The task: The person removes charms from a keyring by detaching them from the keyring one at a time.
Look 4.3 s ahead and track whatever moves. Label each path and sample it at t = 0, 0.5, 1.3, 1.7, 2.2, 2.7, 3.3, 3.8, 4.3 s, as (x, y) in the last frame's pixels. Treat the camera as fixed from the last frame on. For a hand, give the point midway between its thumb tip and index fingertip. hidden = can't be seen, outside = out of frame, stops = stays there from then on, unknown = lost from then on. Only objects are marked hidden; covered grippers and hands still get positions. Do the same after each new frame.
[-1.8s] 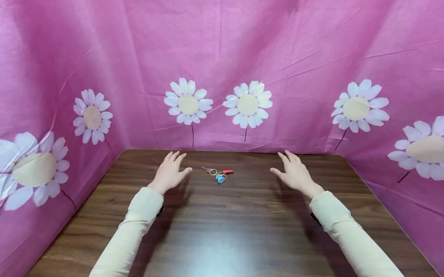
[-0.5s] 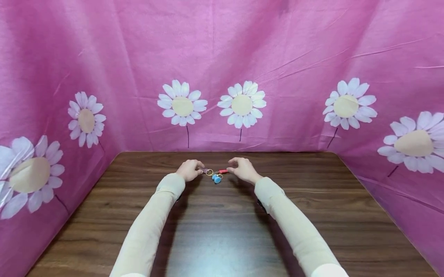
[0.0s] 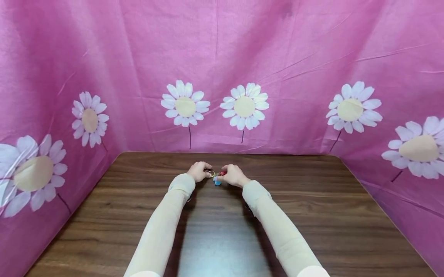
gold keyring with key and blue charm: (214, 176) (214, 175) (218, 177) (221, 177) (224, 175) (229, 173) (232, 177) (229, 182) (232, 184)
red charm: (222, 174) (223, 173) (226, 175) (229, 174) (234, 173) (241, 172) (244, 180) (247, 180) hidden
left hand: (216, 173) (214, 175) (218, 178) (219, 179) (224, 173) (230, 171) (234, 172) (233, 175) (234, 176)
right hand: (222, 176) (225, 178) (226, 178) (228, 181) (232, 179) (236, 178) (236, 185) (238, 182) (242, 180)

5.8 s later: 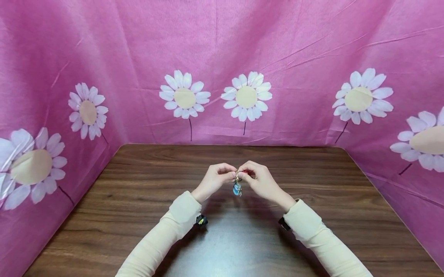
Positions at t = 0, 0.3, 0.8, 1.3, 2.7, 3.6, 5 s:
gold keyring with key and blue charm: (237, 183) (236, 182) (236, 182) (237, 182) (238, 186) (236, 185) (234, 193)
red charm: (246, 172) (247, 172) (247, 178) (248, 183) (249, 187) hidden hidden
left hand: (241, 174) (239, 173) (244, 179) (242, 179) (240, 184) (239, 181) (240, 180)
right hand: (242, 175) (243, 175) (242, 174) (242, 175) (242, 181) (241, 180) (240, 185)

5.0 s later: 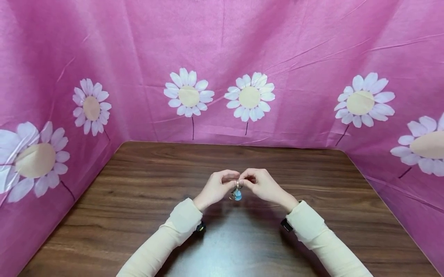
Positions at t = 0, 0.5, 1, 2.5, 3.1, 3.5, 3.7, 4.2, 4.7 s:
gold keyring with key and blue charm: (237, 192) (234, 191) (235, 188) (236, 183) (240, 181) (239, 184) stops
right hand: (242, 184) (243, 185) (243, 184) (246, 181) (250, 177) (251, 177) (250, 179) stops

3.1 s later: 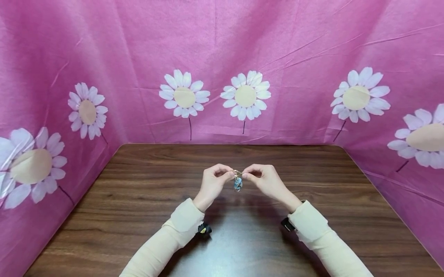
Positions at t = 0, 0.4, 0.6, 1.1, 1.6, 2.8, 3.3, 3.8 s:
gold keyring with key and blue charm: (237, 180) (236, 184) (241, 186) (238, 189) (238, 185) (233, 181) (235, 184) (236, 190)

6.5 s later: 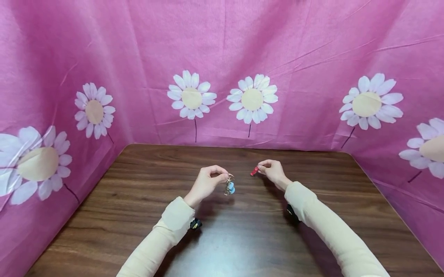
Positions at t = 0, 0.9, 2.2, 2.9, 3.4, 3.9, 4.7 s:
left hand: (232, 177) (230, 176) (236, 175) (241, 177) (237, 178) (237, 178) (241, 181)
right hand: (264, 166) (266, 174) (243, 183) (239, 189) (243, 185) stops

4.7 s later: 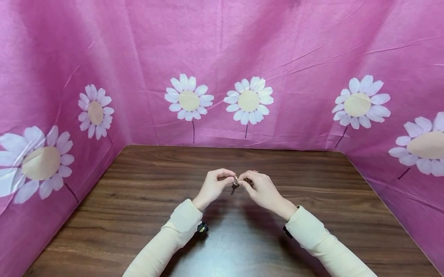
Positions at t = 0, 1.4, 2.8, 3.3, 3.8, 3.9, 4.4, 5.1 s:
left hand: (239, 178) (243, 184) (241, 184) (241, 184) (242, 185) (241, 186) (242, 184) (245, 185)

